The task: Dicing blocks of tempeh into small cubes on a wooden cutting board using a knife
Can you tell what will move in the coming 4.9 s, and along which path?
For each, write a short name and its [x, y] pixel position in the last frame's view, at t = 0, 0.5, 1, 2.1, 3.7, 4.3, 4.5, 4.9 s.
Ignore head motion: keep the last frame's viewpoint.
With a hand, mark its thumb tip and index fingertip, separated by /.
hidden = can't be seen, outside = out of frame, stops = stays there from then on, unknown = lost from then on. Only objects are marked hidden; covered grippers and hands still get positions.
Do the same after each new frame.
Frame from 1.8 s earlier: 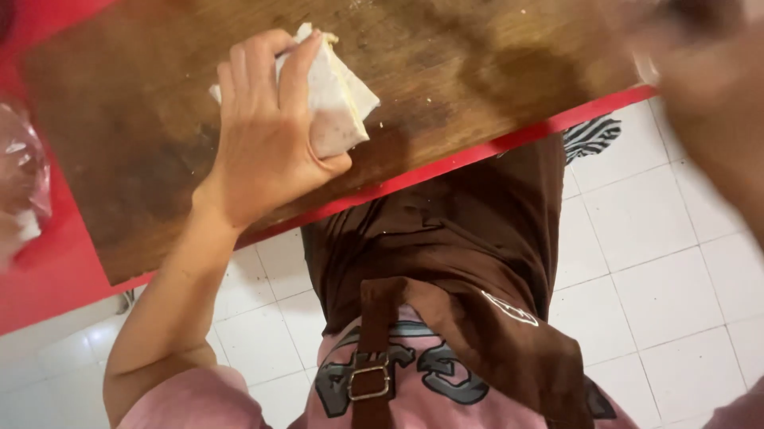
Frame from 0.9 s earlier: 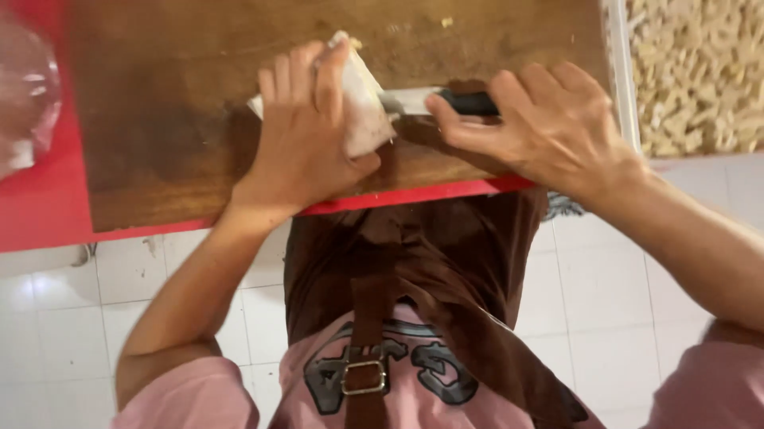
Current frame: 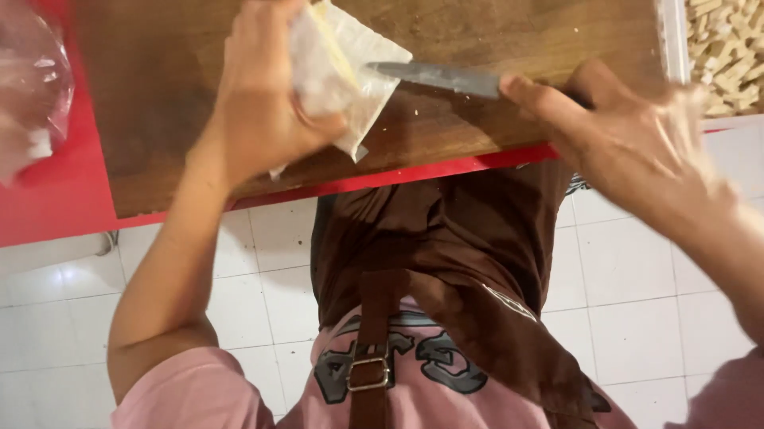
black-handled knife: [489, 86] [495, 68] [392, 24] [363, 12] [409, 15] [394, 15] [394, 15] [297, 64]
white tempeh block: [368, 81] [368, 81] [360, 57] [307, 39] [339, 26] [283, 61] [257, 60] [56, 88]
plastic-wrapped tempeh block: [313, 62] [285, 46] [261, 86] [220, 112] [208, 111] [208, 111] [208, 111] [212, 89]
clear plastic wrapper: [370, 95] [370, 95] [355, 74] [293, 75] [323, 67] [330, 41] [337, 52] [259, 43]
left hand: [326, 98]/outside [313, 99]/[285, 1] [350, 134]/[287, 24] [265, 160]/[264, 107] [349, 53]/[297, 13] [261, 92]/[232, 55] [201, 95]/[151, 64] outside
right hand: [535, 103]/[507, 75] [521, 109]/[517, 94] [366, 74]/[379, 22] [368, 39]/outside [378, 22]/[389, 32] [375, 19]/[387, 51] [383, 18]/[389, 43] [294, 94]/[282, 76]

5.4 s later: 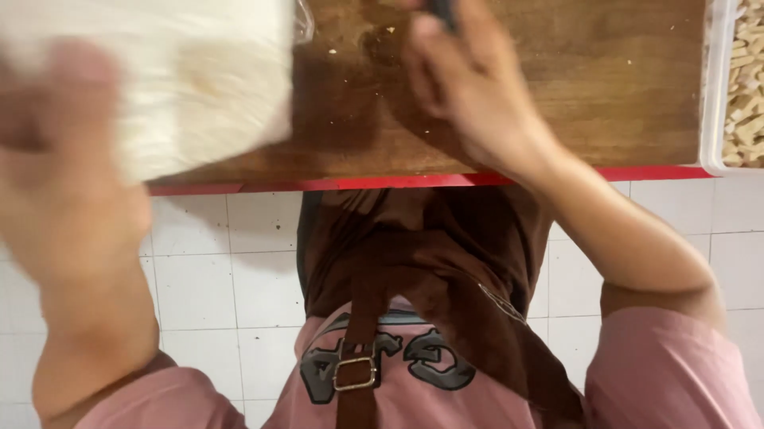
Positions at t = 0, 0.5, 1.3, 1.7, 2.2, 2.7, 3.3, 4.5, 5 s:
black-handled knife: [439, 10] [571, 115] [593, 137] [551, 160] [537, 147] [544, 163] [543, 151] [543, 146] [533, 155]
white tempeh block: [179, 83] [532, 48] [510, 110] [510, 116] [497, 111] [504, 106] [511, 101] [505, 102] [505, 95]
plastic-wrapped tempeh block: [217, 63] [187, 62] stops
left hand: [102, 57]/[32, 24] [522, 50]/[512, 57] [557, 128]/[516, 54] [558, 97]/[521, 57] [527, 155]/[505, 59] [507, 114]/[501, 60] [529, 96]/[498, 67] [532, 92]/[493, 70] [531, 89]/[492, 64]
right hand: [418, 24]/[406, 21] [579, 161]/[585, 157] [601, 194]/[617, 169] [555, 220]/[574, 183] [545, 209]/[570, 172] [559, 220]/[578, 205] [560, 221]/[583, 232] [558, 217]/[579, 216] [548, 226]/[573, 234]

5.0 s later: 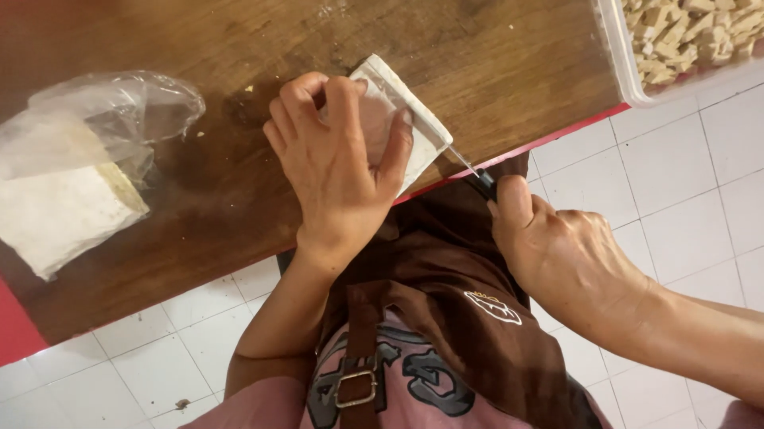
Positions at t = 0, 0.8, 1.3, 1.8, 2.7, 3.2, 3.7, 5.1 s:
black-handled knife: [454, 153] [443, 136] [468, 152] [450, 149] [416, 129] [453, 145] [432, 130] [441, 155]
left hand: [404, 112]/[357, 97] [405, 116]/[358, 102] [404, 111]/[355, 99] [398, 120]/[363, 96] [398, 113]/[360, 93] [384, 112]/[354, 91] stops
right hand: [493, 221]/[520, 222] [481, 202]/[498, 198] [516, 234]/[543, 231] [489, 224]/[515, 220] [463, 195]/[474, 194] [496, 213]/[521, 218] [470, 193]/[502, 196] [474, 221]/[500, 217]

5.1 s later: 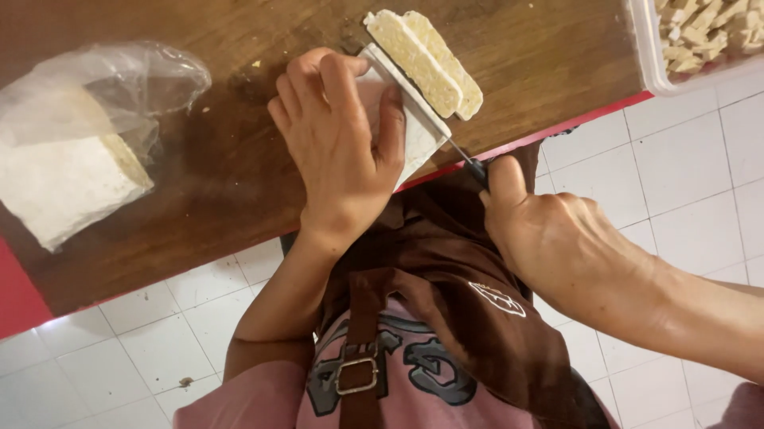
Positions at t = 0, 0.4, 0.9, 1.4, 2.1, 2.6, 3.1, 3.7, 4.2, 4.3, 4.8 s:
black-handled knife: [451, 141] [445, 144] [424, 122] [447, 134] [439, 126] [444, 133] [447, 148] [439, 145] [424, 129] [433, 140] [452, 143]
left hand: [391, 95]/[361, 76] [391, 90]/[361, 76] [390, 92]/[359, 77] [388, 94]/[360, 78] [390, 97]/[362, 79] [383, 94]/[359, 77] [382, 101]/[357, 81] [377, 111]/[357, 81] [378, 100]/[359, 83] [379, 101]/[358, 81] [401, 111]/[361, 81]
right hand: [482, 209]/[509, 206] [477, 213]/[501, 210] [473, 198]/[478, 186] [481, 200]/[502, 199] [475, 186]/[496, 183] [482, 203]/[509, 208] [480, 221]/[508, 218] [477, 217]/[503, 217] [463, 201]/[482, 197] [469, 209]/[489, 206] [485, 202]/[500, 203]

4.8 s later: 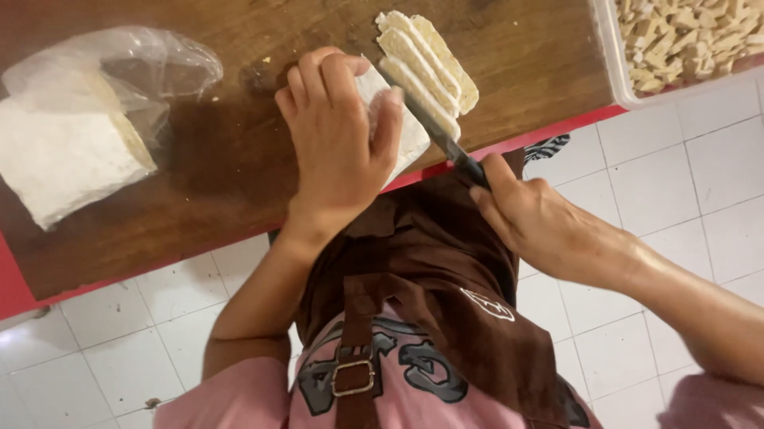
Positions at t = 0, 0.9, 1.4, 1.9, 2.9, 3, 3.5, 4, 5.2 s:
black-handled knife: [444, 141] [532, 119] [543, 103] [517, 101] [509, 106] [507, 107] [486, 116] [483, 125] [487, 112]
white tempeh block: [375, 122] [257, 100] stops
bunch of tempeh slices: [426, 74] [437, 87] [445, 101] [434, 109] [434, 107] [434, 104] [425, 90] stops
small cluster of diced tempeh: hidden hidden hidden hidden hidden hidden hidden [464, 67] [476, 48]
left hand: [401, 103]/[365, 75] [409, 100]/[473, 19] [441, 116]/[433, 76] [448, 128]/[433, 92] [463, 113]/[434, 87] [462, 106]/[432, 85] [457, 88]/[433, 65] [451, 90]/[433, 79] [456, 97]/[424, 70]
right hand: [474, 196]/[488, 199] [528, 187]/[538, 197] [554, 167]/[557, 152] [531, 162]/[544, 141] [537, 172]/[550, 164] [537, 174]/[547, 163] [520, 178]/[533, 162] [517, 186]/[534, 175] [519, 180]/[542, 173]

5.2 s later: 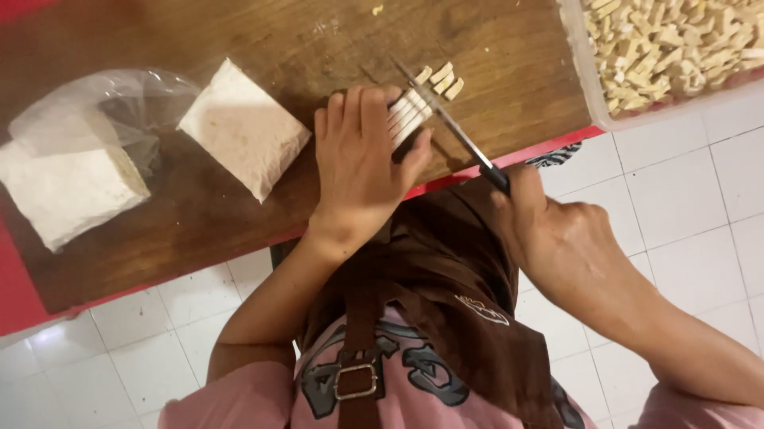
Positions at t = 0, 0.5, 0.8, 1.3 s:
black-handled knife: [463, 138] [456, 149] [447, 140] [471, 135]
left hand: [426, 127]/[394, 103] [419, 130]/[397, 108] [417, 131]/[397, 109] [409, 125]/[379, 85]
right hand: [496, 205]/[518, 198] [492, 214]/[519, 214] [481, 202]/[508, 206] [507, 203]/[532, 198]

